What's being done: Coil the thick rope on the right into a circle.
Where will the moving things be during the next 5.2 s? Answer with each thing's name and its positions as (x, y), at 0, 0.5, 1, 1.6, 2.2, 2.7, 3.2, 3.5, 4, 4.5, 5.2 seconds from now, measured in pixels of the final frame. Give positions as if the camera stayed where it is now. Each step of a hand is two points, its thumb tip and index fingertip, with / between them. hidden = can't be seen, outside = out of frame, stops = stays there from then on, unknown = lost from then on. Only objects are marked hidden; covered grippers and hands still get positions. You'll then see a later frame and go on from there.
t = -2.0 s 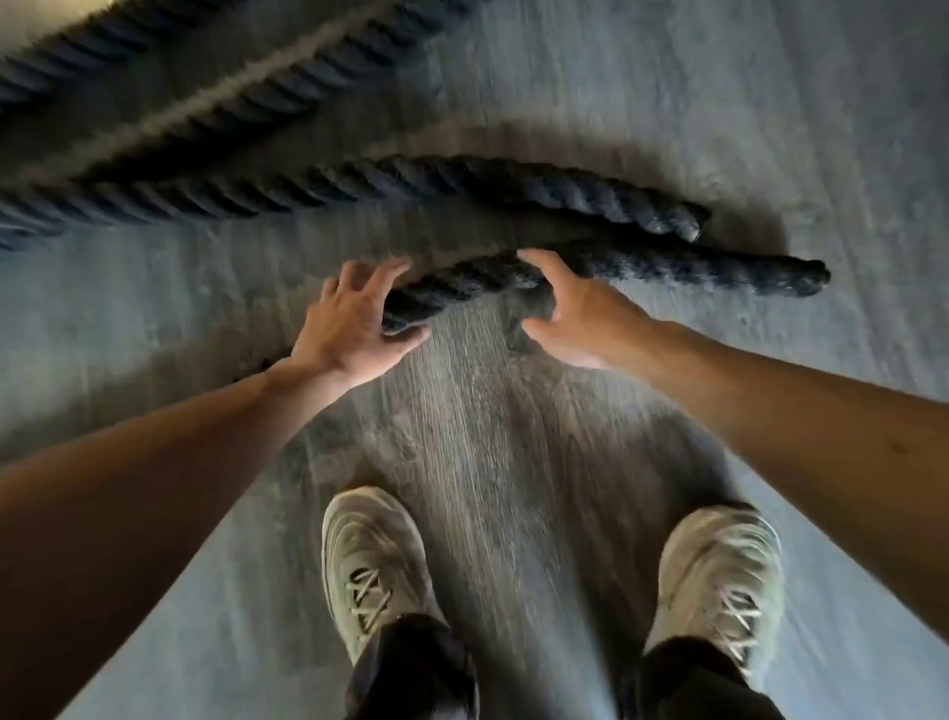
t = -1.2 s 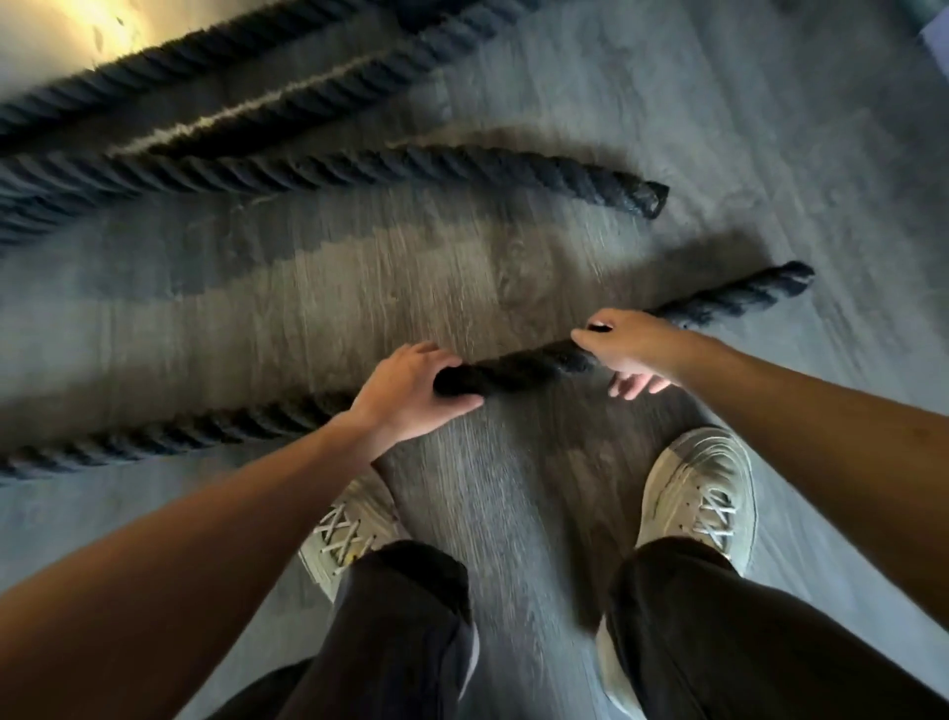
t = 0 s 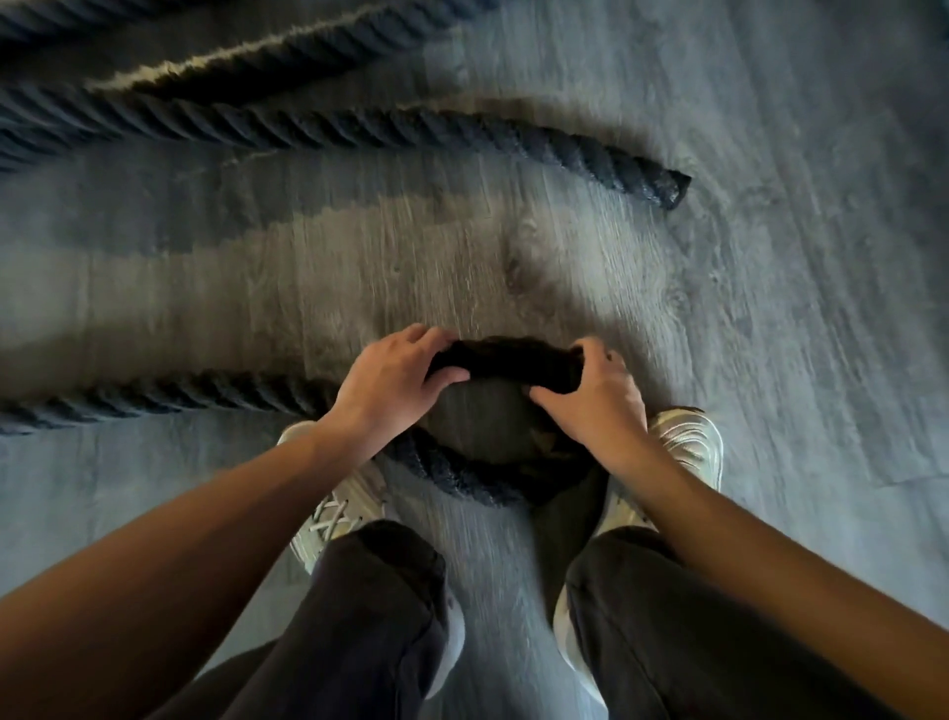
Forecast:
thick black twisted rope: (497, 359) (510, 372) (496, 366) (411, 282) (471, 335) (482, 350) (524, 304) (527, 314) (499, 326) (545, 291) (529, 395)
left hand: (467, 365)/(453, 334) (459, 363)/(469, 308) (435, 357)/(478, 343) (422, 286)/(379, 279) (500, 348)/(450, 347) (464, 399)/(472, 350) (466, 313)/(485, 284) (510, 356)/(480, 331) (500, 377)/(463, 350) (437, 336)/(448, 307) (440, 403)/(478, 363)
right hand: (530, 392)/(573, 341) (551, 358)/(574, 288) (534, 347)/(553, 282) (499, 334)/(519, 291) (516, 303)/(537, 290) (526, 331)/(564, 304) (568, 276)/(603, 251) (563, 270)/(619, 256) (498, 312)/(586, 288) (559, 269)/(631, 213) (517, 367)/(518, 274)

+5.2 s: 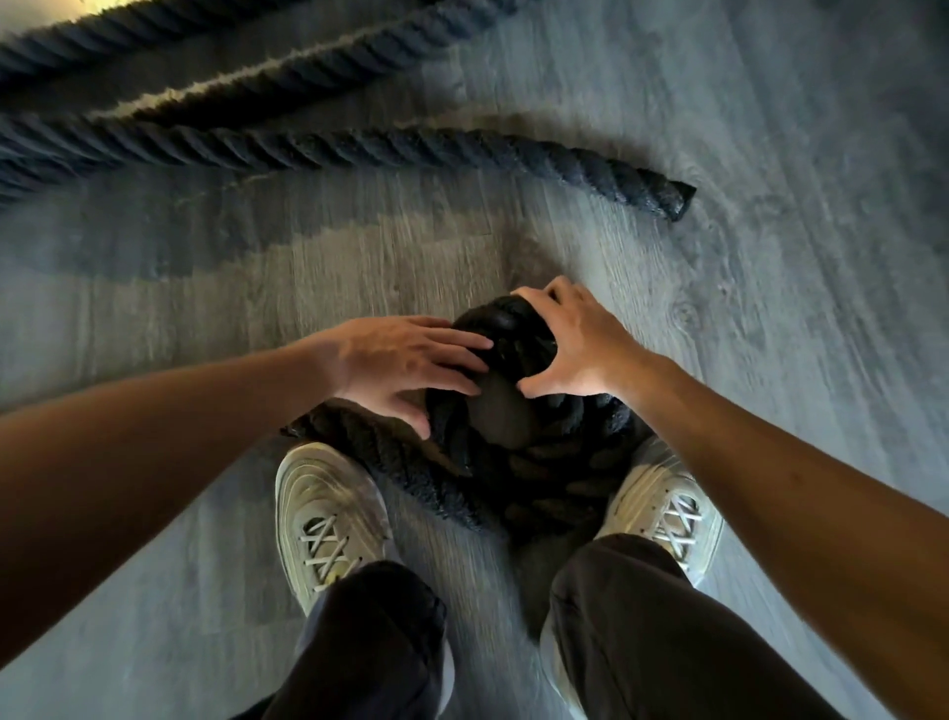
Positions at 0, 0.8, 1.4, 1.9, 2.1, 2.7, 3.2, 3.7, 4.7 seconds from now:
thick black twisted rope: (534, 416) (458, 308) (486, 313) (597, 323) (532, 387) (504, 320) (480, 287) (476, 280) (474, 313)
left hand: (441, 426)/(480, 383) (459, 376)/(425, 345) (464, 352)/(448, 315) (436, 363)/(454, 302) (430, 418)/(488, 355) (440, 381)/(467, 297) (482, 357)/(450, 293) (385, 287)/(347, 240) (377, 303)/(361, 266)
right hand: (521, 386)/(519, 290) (480, 319)/(569, 264) (519, 315)/(593, 250) (618, 303)/(612, 199) (552, 340)/(501, 251) (530, 354)/(618, 303) (515, 319)/(606, 292) (530, 305)/(606, 256) (561, 311)/(617, 281)

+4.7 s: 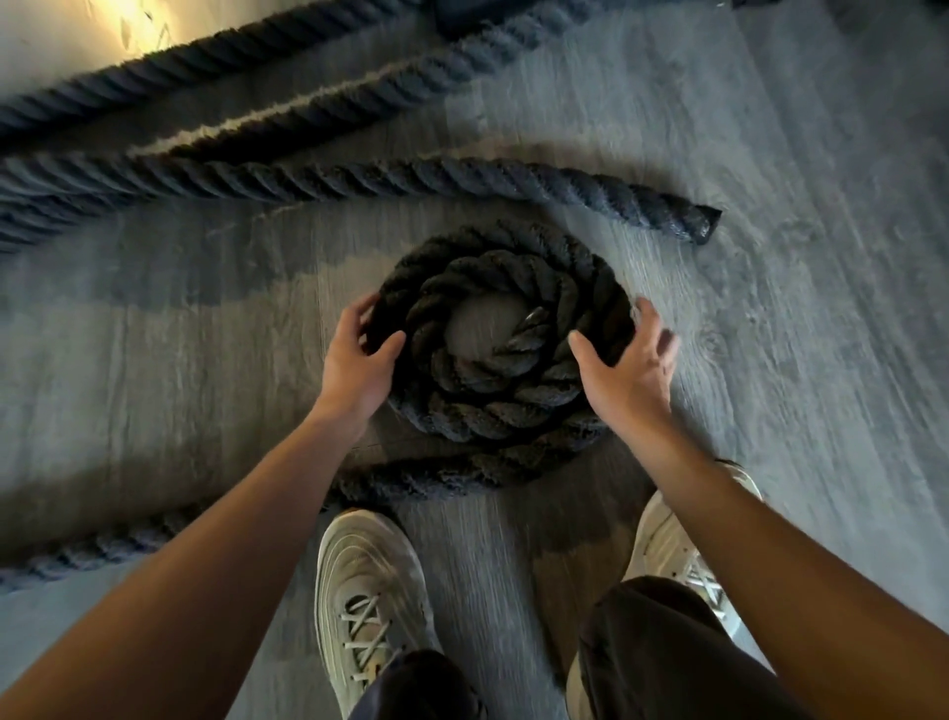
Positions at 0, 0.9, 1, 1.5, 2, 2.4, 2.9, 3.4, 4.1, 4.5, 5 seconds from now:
thick black twisted rope: (497, 341) (500, 350) (500, 352) (492, 345) (490, 336) (491, 332) (486, 327) (480, 341) (472, 332) (474, 329) (467, 315)
left hand: (400, 331)/(385, 296) (383, 343)/(370, 363) (382, 334)/(368, 359) (419, 416)/(376, 355) (379, 353)/(342, 325) (420, 396)/(365, 355) (375, 336)/(336, 283) (387, 376)/(334, 367) (365, 381)/(310, 350) (349, 347)/(322, 345) (397, 389)/(309, 356)
right hand: (585, 340)/(642, 309) (585, 400)/(636, 368) (583, 403)/(636, 364) (594, 304)/(629, 281) (581, 389)/(626, 332) (606, 315)/(634, 285) (589, 384)/(637, 338) (603, 325)/(632, 298) (596, 315)/(617, 266) (576, 387)/(627, 361) (592, 285)/(623, 257)

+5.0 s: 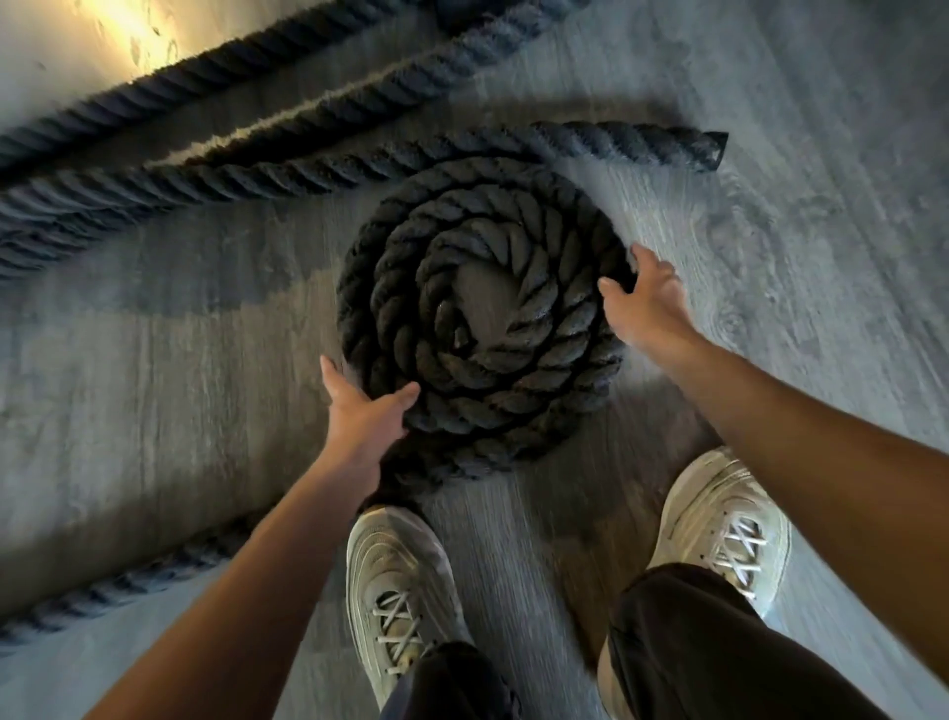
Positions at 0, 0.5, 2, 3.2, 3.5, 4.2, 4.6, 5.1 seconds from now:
left hand: (416, 385)/(329, 356) (362, 318)/(305, 300) (420, 389)/(370, 338) (399, 398)/(325, 360) (348, 325)/(300, 293) (388, 387)/(323, 358) (335, 322)/(308, 314) (362, 352)/(318, 332)
right hand: (606, 272)/(636, 243) (565, 393)/(618, 369) (625, 284)/(648, 254) (639, 279)/(651, 285) (580, 399)/(637, 371) (620, 295)/(654, 255) (572, 408)/(626, 380) (609, 340)/(653, 292)

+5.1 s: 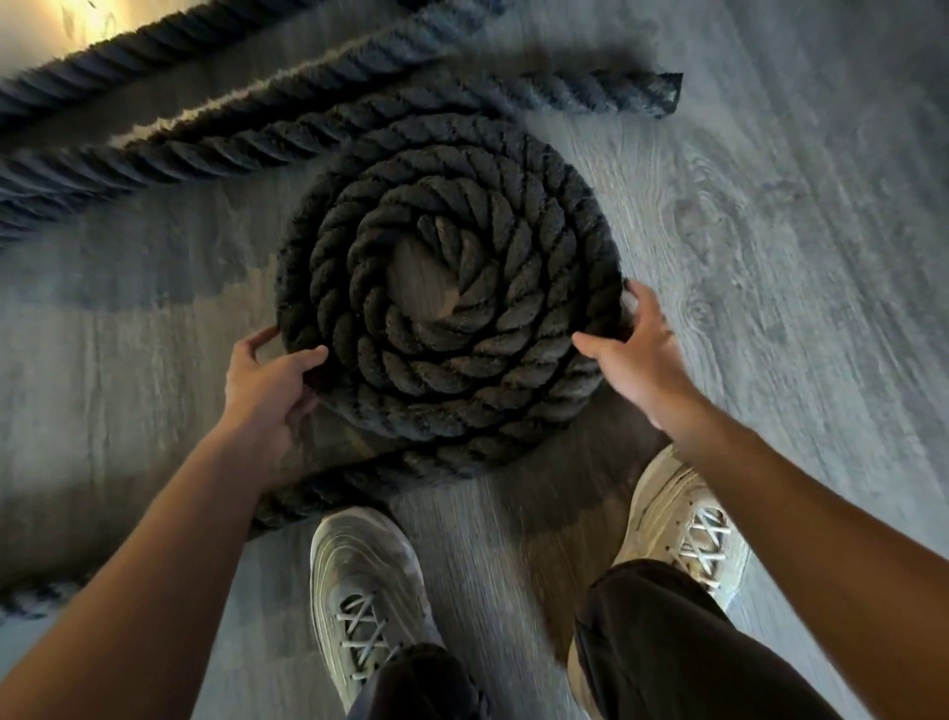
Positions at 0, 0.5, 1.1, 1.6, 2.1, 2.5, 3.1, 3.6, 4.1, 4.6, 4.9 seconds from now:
thick black twisted rope: (449, 286) (445, 293) (445, 293) (447, 296) (459, 293) (462, 287) (459, 282) (460, 280) (461, 251) stops
left hand: (323, 348)/(277, 328) (300, 320)/(276, 316) (348, 384)/(284, 344) (297, 303)/(260, 287) (361, 377)/(308, 385) (311, 297)/(260, 293) (350, 366)/(282, 331) (302, 304)/(269, 295) (331, 333)/(269, 310) (331, 325)/(274, 318) (335, 320)/(267, 283)
right hand: (576, 331)/(621, 281) (561, 379)/(611, 354) (595, 298)/(628, 264) (568, 385)/(625, 364) (628, 260)/(658, 241) (586, 380)/(651, 352) (630, 276)/(669, 245) (569, 392)/(643, 362) (607, 296)/(658, 254) (585, 351)/(629, 343) (593, 338)/(622, 339)

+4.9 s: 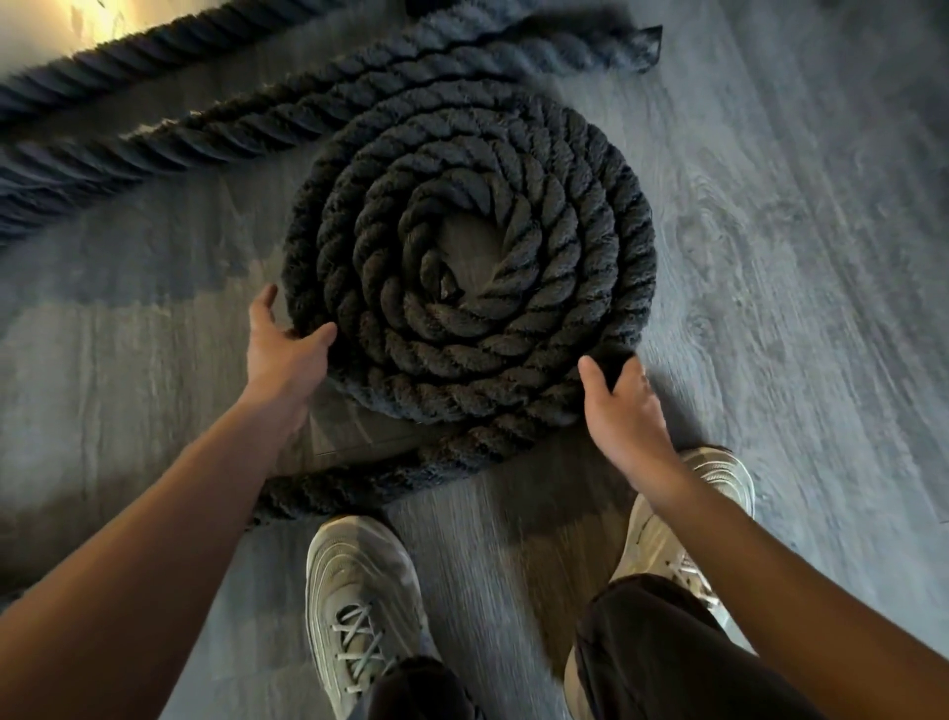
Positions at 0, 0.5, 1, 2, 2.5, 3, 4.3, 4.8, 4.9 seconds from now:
thick black twisted rope: (469, 260) (491, 284) (489, 275) (470, 278) (471, 287) (467, 275) (482, 291) (489, 286) (490, 285)
left hand: (338, 325)/(270, 286) (407, 371)/(321, 357) (347, 332)/(289, 289) (319, 331)/(254, 286) (323, 356)/(278, 360) (319, 346)/(258, 301) (386, 413)/(307, 354) (316, 315)/(294, 269) (317, 322)/(300, 265)
right hand: (596, 350)/(623, 351) (650, 311)/(693, 280) (643, 334)/(675, 284) (636, 324)/(671, 278) (628, 351)/(658, 308) (628, 322)/(643, 273) (668, 264)/(685, 216) (638, 382)/(691, 347) (640, 377)/(689, 340)

